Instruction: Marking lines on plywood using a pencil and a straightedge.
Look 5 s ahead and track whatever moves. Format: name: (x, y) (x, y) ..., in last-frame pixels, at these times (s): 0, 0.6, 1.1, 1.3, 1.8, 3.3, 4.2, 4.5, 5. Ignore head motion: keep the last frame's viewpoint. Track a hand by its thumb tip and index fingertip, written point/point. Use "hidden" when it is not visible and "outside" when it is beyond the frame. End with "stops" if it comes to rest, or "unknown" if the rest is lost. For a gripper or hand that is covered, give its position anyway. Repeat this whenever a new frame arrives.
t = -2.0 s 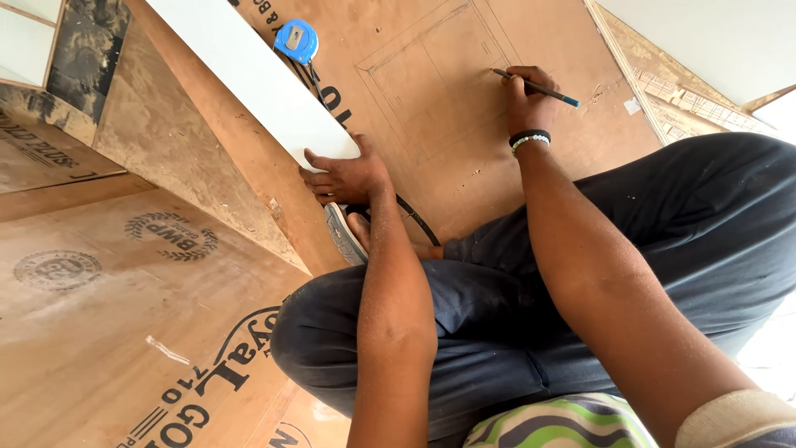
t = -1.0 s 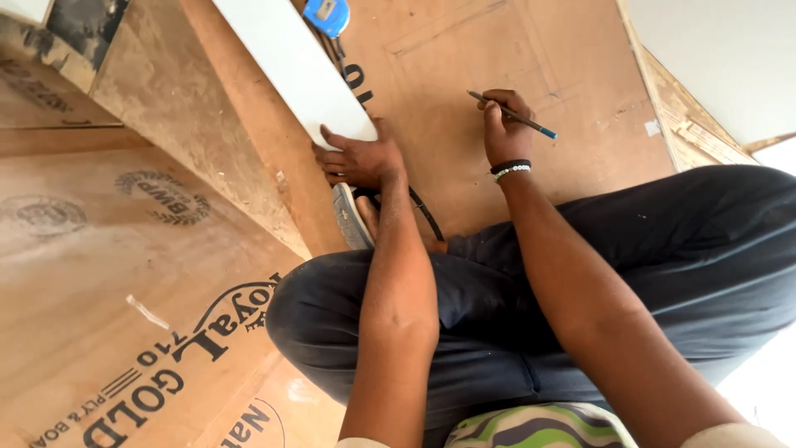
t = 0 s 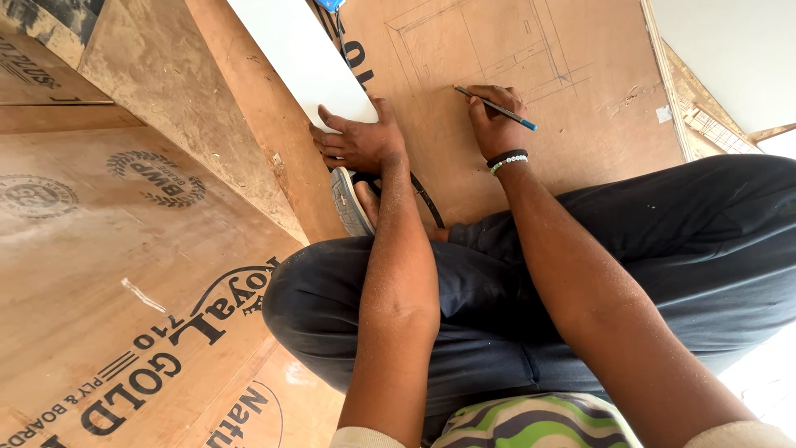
dark pencil with blue end: (495, 107) (499, 107) (511, 106) (518, 105) (523, 103) (473, 120) (485, 115) (492, 114) (483, 114)
right hand: (475, 100)/(470, 93) (478, 101)/(473, 95) (491, 96)/(485, 91) (497, 94)/(491, 89) (504, 92)/(499, 87) (454, 116)/(447, 108) (468, 109)/(460, 102) (475, 106)/(467, 100) (463, 106)/(457, 100)

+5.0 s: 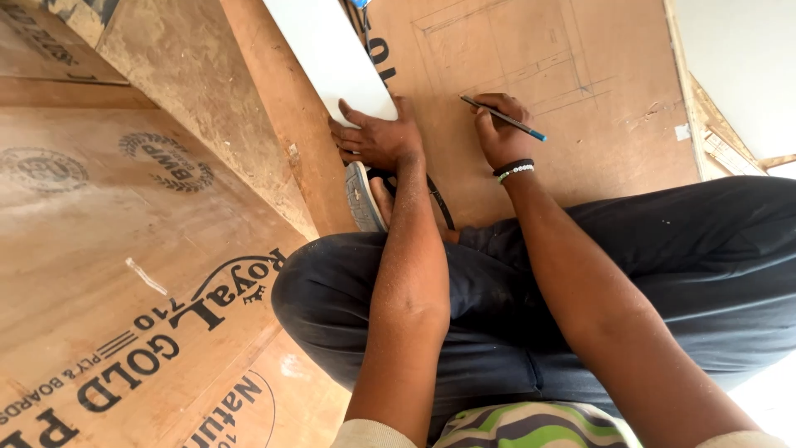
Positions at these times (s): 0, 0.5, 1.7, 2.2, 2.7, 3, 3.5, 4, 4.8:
dark pencil with blue end: (504, 118) (500, 115) (530, 109) (531, 123) (486, 146) stops
right hand: (485, 109)/(479, 102) (481, 108)/(474, 102) (513, 98)/(506, 92) (514, 112)/(505, 100) (475, 138)/(471, 117) (479, 135)/(476, 119) stops

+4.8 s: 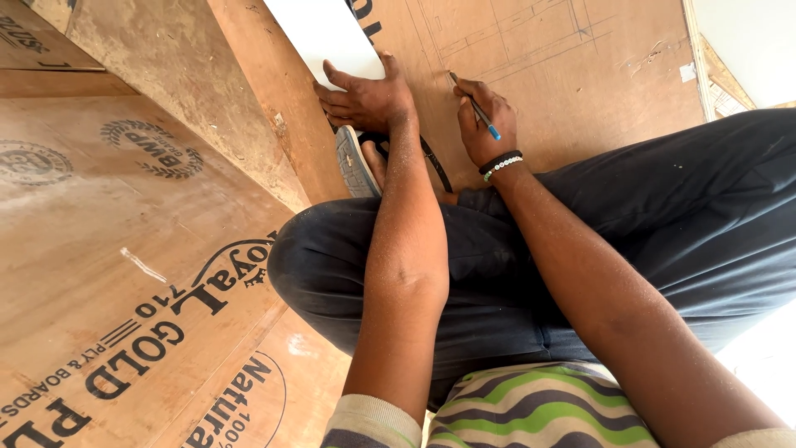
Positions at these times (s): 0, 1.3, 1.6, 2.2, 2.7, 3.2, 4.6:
dark pencil with blue end: (475, 106) (506, 97) (513, 95) (522, 90) (536, 84) (558, 76) (543, 79)
right hand: (466, 99)/(461, 84) (497, 88)/(491, 74) (504, 86)/(498, 73) (517, 80)/(511, 67) (531, 73)/(523, 58) (547, 67)/(536, 61) (534, 70)/(522, 65)

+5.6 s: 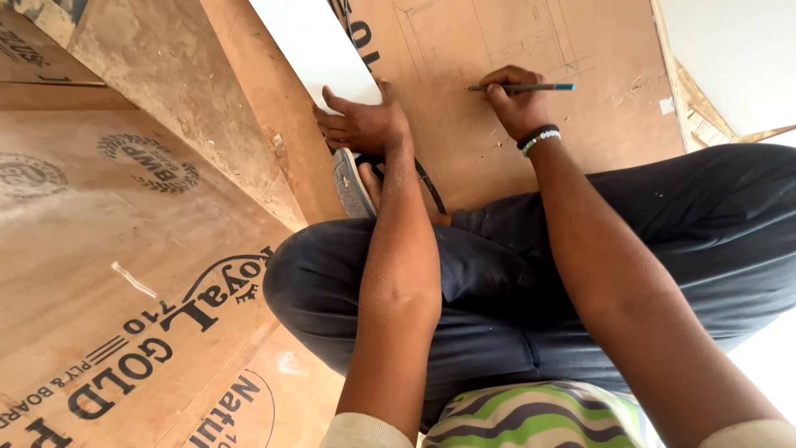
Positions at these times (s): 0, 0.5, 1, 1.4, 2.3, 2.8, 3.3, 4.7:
dark pencil with blue end: (522, 87) (521, 86) (523, 88) (524, 87) (576, 75) hidden hidden (439, 67)
right hand: (494, 87)/(485, 86) (492, 85)/(484, 85) (494, 91)/(486, 93) (495, 93)/(488, 95) (544, 68)/(536, 81) outside/(764, 92) outside/(752, 55) (428, 59)/(430, 42)

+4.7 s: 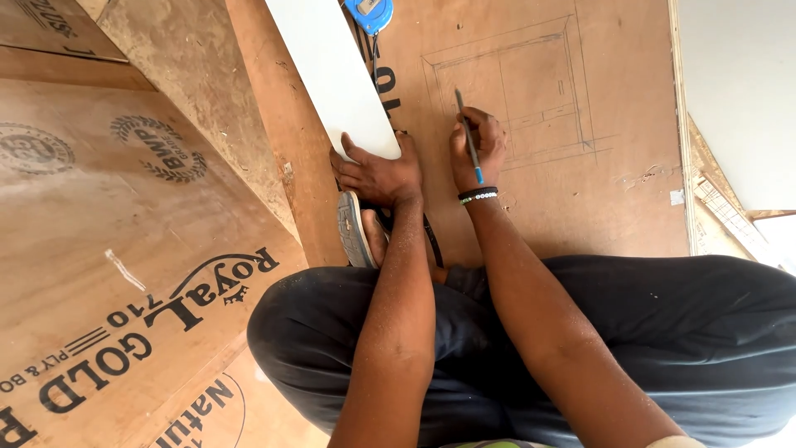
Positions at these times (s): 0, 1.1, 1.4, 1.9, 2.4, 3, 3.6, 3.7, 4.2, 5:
dark pencil with blue end: (469, 136) (485, 132) (472, 133) (470, 134) (467, 136) (470, 136) (502, 125) (507, 124) (517, 122) (538, 132)
right hand: (460, 127)/(465, 112) (474, 120)/(470, 107) (471, 121)/(467, 107) (464, 125)/(460, 112) (460, 126)/(456, 115) (463, 126)/(459, 115) (497, 116)/(493, 102) (505, 114)/(500, 100) (517, 111)/(514, 97) (532, 119)/(530, 113)

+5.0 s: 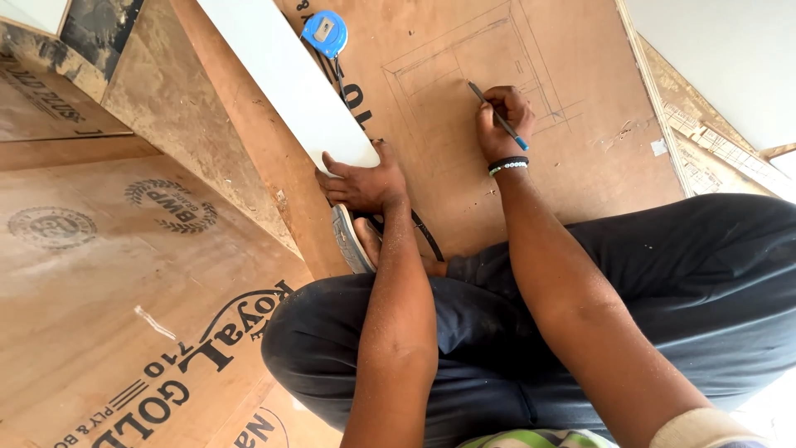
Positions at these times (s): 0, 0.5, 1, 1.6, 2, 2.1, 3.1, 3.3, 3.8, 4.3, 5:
dark pencil with blue end: (498, 116) (501, 114) (520, 106) (533, 100) (605, 104) (630, 104) (544, 112) (515, 123) (486, 122) (433, 142) (456, 140)
left hand: (377, 142)/(320, 155) (377, 143)/(322, 156) (378, 144)/(324, 158) (380, 144)/(325, 157) (378, 148)/(323, 164) (375, 146)/(321, 166) outside outside (578, 429)/(544, 412) (552, 437)/(525, 393) (560, 442)/(531, 399)
right hand: (489, 104)/(486, 100) (492, 104)/(490, 99) (513, 94)/(512, 89) (531, 88)/(530, 80) (611, 79)/(611, 65) (641, 83)/(639, 67) (520, 103)/(504, 100) (492, 115)/(481, 110) (471, 113)/(467, 101) (426, 133)/(422, 111) (448, 130)/(445, 109)

